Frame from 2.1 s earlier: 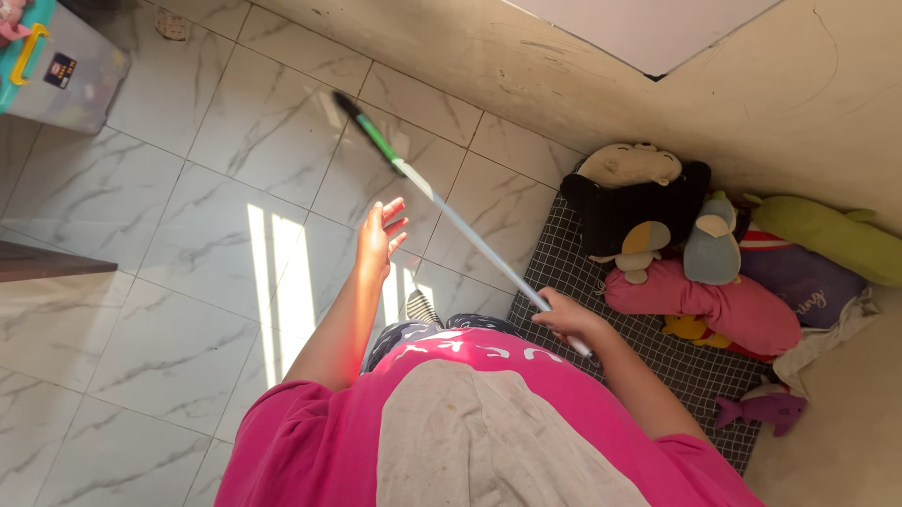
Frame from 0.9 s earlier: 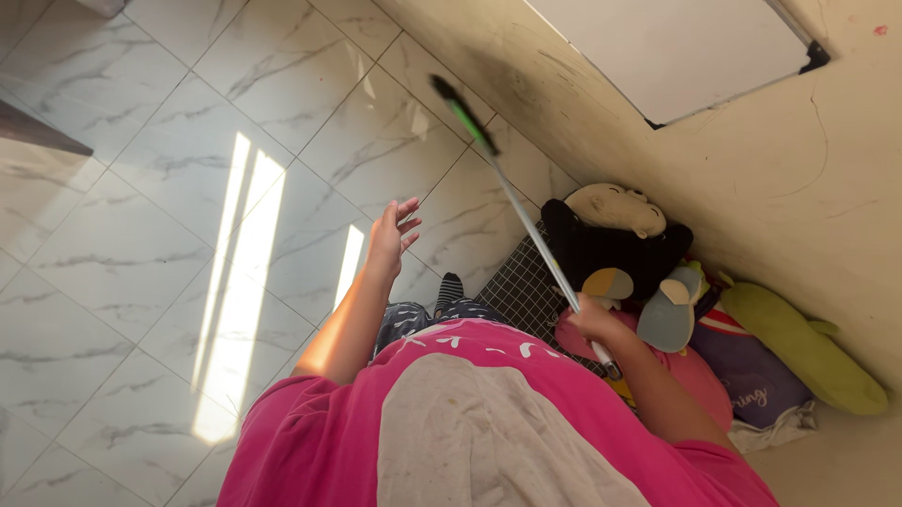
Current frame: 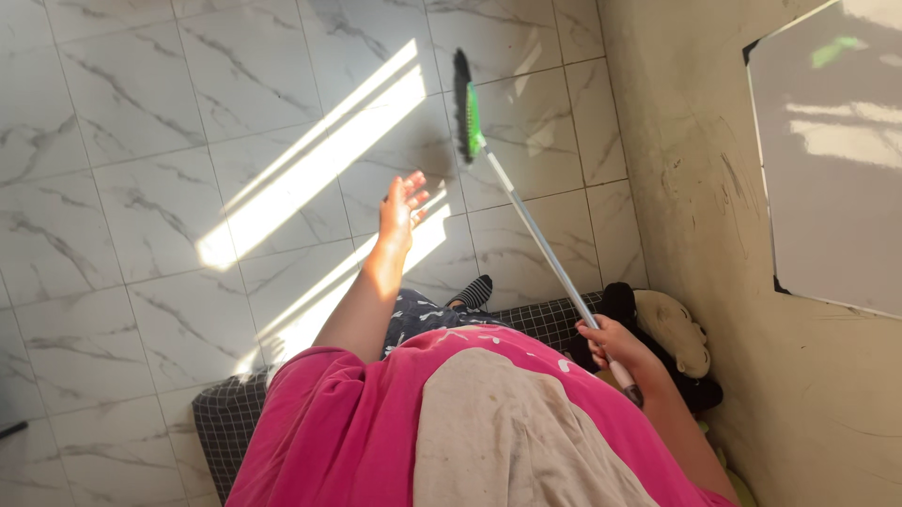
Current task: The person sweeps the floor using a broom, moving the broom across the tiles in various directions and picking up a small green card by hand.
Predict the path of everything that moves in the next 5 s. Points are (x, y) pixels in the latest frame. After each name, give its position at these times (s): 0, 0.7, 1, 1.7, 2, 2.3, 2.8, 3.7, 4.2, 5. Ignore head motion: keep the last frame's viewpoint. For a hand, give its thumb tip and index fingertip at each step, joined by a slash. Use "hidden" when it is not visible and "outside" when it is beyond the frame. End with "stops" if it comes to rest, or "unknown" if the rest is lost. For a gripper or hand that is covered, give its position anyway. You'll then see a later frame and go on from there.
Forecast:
green broom with metal handle: (521, 211) (383, 145) (395, 119) (250, 149) (309, 100) (458, 178) (435, 100) (439, 37) outside (491, 90)
left hand: (399, 179)/(420, 175) (254, 158)/(283, 145) (183, 146)/(215, 133) (146, 190)/(176, 174) (174, 151)/(205, 139) (250, 116)/(280, 106) (395, 50)/(420, 48) outside outside (478, 13)/(502, 31)
right hand: (582, 330)/(581, 331) (439, 220)/(441, 218) (453, 234)/(462, 237) (306, 211)/(311, 211) (399, 204)/(406, 197) (501, 258)/(515, 254) (511, 197)/(512, 190) (472, 124)/(475, 124) (537, 124)/(543, 120) (519, 184)/(519, 181)

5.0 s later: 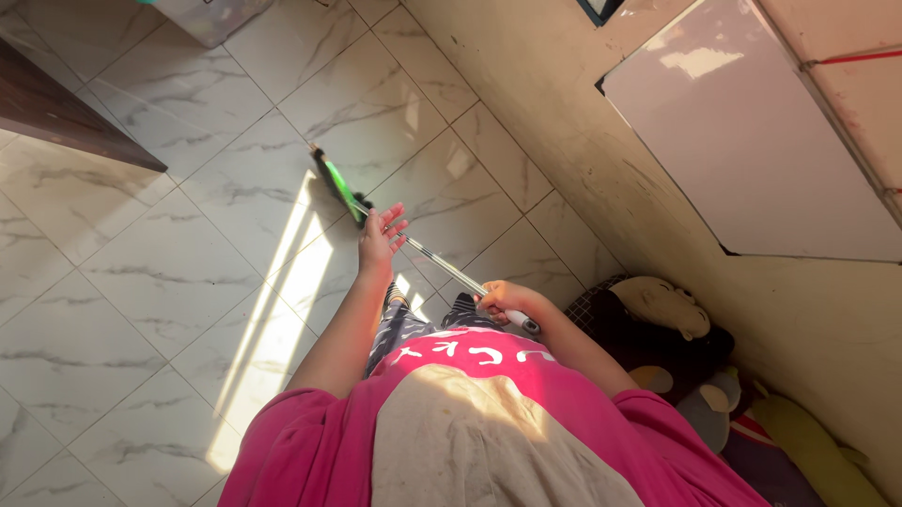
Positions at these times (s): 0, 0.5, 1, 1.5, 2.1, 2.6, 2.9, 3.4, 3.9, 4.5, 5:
green broom with metal handle: (413, 242) (579, 244) (513, 262) (531, 222) (359, 283) (206, 285) (323, 305) (190, 321) (365, 107) (324, 186) (360, 83)
left hand: (373, 210)/(399, 206) (444, 220)/(469, 216) (459, 225)/(483, 223) (376, 240)/(400, 228) (199, 348)/(217, 325) (136, 360)/(159, 336) (138, 363)/(161, 340) (138, 336)/(164, 314) (190, 250)/(213, 234) (238, 188)/(259, 175) (256, 156)/(278, 144)
right hand: (480, 310)/(479, 304) (622, 348)/(623, 338) (558, 346)/(556, 338) (592, 312)/(593, 307) (441, 330)/(449, 323) (332, 317)/(337, 307) (405, 332)/(409, 319) (299, 334)/(297, 331) (442, 188)/(447, 179) (407, 218)/(407, 215) (479, 141)/(477, 133)

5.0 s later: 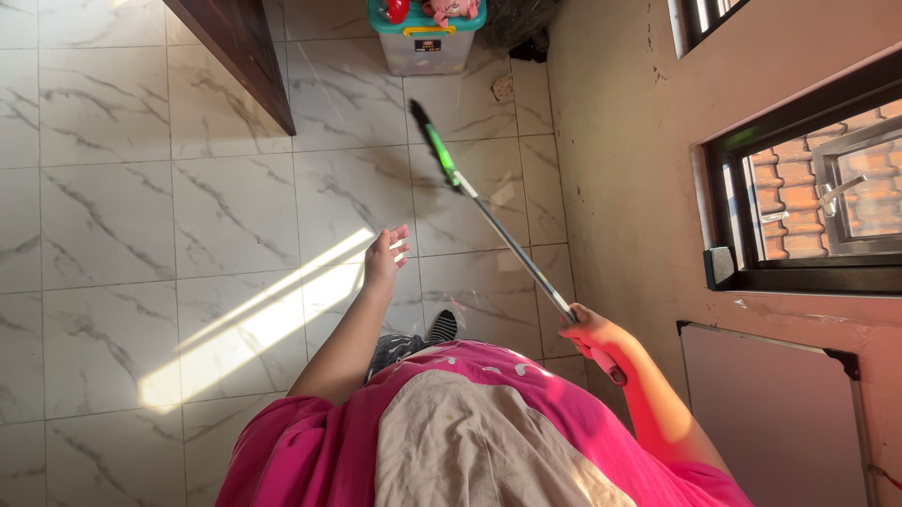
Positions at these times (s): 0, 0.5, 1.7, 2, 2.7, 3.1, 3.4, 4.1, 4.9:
green broom with metal handle: (498, 225) (510, 228) (527, 79) (560, 57) (525, 92) (523, 124) (523, 139) (525, 160) (526, 120)
small green card with patterned back: (503, 89) (503, 89) (503, 89) (503, 89) (503, 89) (503, 89) (503, 89) (469, 114) (397, 93)
left hand: (385, 231)/(405, 228) (396, 208)/(414, 207) (403, 75)/(420, 81) (430, 67)/(447, 72) (436, 120)/(446, 129) (478, 153)/(476, 158) (494, 161)/(490, 157) (461, 169)/(456, 163) (402, 142)/(403, 130)
right hand: (560, 333)/(562, 323) (512, 305)/(512, 308) (567, 138)/(565, 142) (630, 111)/(625, 103) (568, 163)/(569, 144) (541, 175)/(550, 172) (535, 170)/(539, 163) (538, 202)/(551, 194) (562, 162)/(565, 155)

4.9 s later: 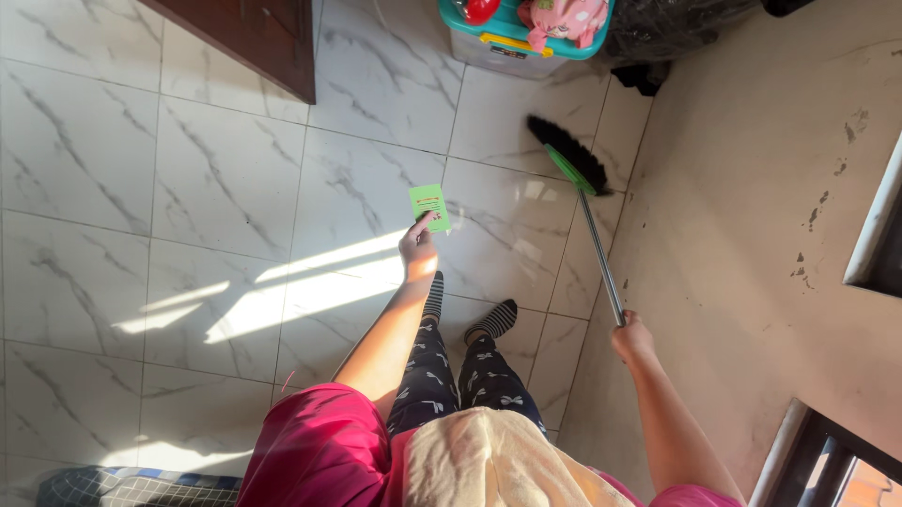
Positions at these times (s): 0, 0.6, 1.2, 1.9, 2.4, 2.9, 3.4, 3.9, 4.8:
green broom with metal handle: (595, 239) (410, 251) (500, 331) (480, 270) (555, 209) (594, 162) (668, 193) (646, 249) (460, 276)
small green card with patterned back: (428, 207) (336, 247) (356, 259) (391, 177) outside outside outside hidden hidden
left hand: (426, 229)/(431, 213) (342, 266)/(348, 247) (362, 281)/(364, 260) (392, 227)/(392, 190) outside outside (522, 106)/(525, 89) (428, 195)/(434, 174) (447, 224)/(454, 208)
right hand: (617, 324)/(624, 307) (449, 291)/(446, 290) (509, 383)/(516, 392) (515, 343)/(517, 342) (600, 276)/(596, 276) (634, 217)/(621, 213) (707, 251)/(688, 241) (628, 339)/(635, 335) (513, 385)/(510, 347)

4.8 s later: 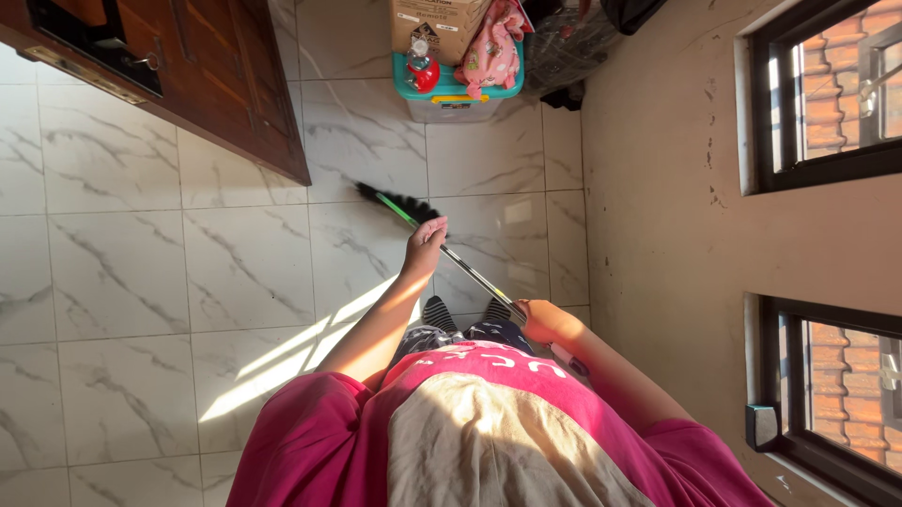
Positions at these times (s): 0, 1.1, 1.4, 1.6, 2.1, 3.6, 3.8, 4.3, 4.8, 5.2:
green broom with metal handle: (462, 263) (442, 254) (480, 255) (583, 260) (504, 324) (354, 336) (354, 384) (258, 307) (393, 211) (390, 102)
left hand: (443, 229)/(445, 218) (431, 248)/(434, 237) (436, 256)/(438, 244) (457, 269)/(458, 257) (465, 324)/(466, 312) (233, 420)/(232, 404) (227, 426)/(227, 410) (254, 398)/(257, 385) (280, 220)/(285, 206) (280, 172)/(288, 162)
right hand: (524, 332)/(515, 308) (489, 305)/(484, 294) (545, 336)/(537, 302) (620, 350)/(622, 334) (557, 377)/(549, 366) (441, 387)/(447, 376) (418, 402)/(424, 405) (331, 334)/(332, 335) (479, 236)/(468, 235) (435, 158)/(434, 151)

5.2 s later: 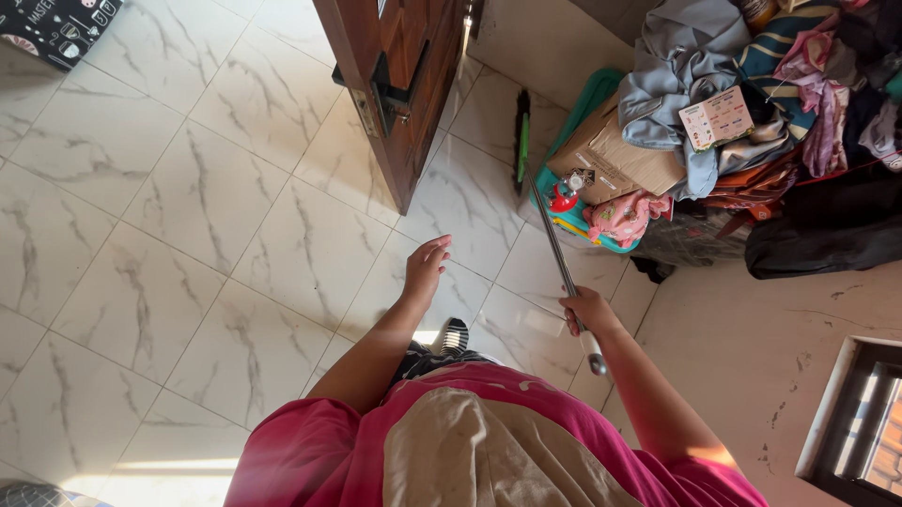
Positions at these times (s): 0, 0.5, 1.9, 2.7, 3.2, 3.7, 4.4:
green broom with metal handle: (551, 237) (538, 139) (527, 143) (530, 105) (539, 179) (531, 118) (515, 233)
left hand: (443, 247)/(449, 239) (438, 174)/(446, 168) (486, 126)/(489, 119) (476, 145)/(479, 137) (476, 137)/(481, 127) (448, 166)/(451, 158) (398, 223)/(406, 213)
right hand: (563, 301)/(562, 292) (518, 183)/(520, 187) (563, 207)/(561, 188) (534, 156)/(539, 142) (595, 228)/(588, 215) (548, 164)/(548, 163) (566, 298)/(565, 277)

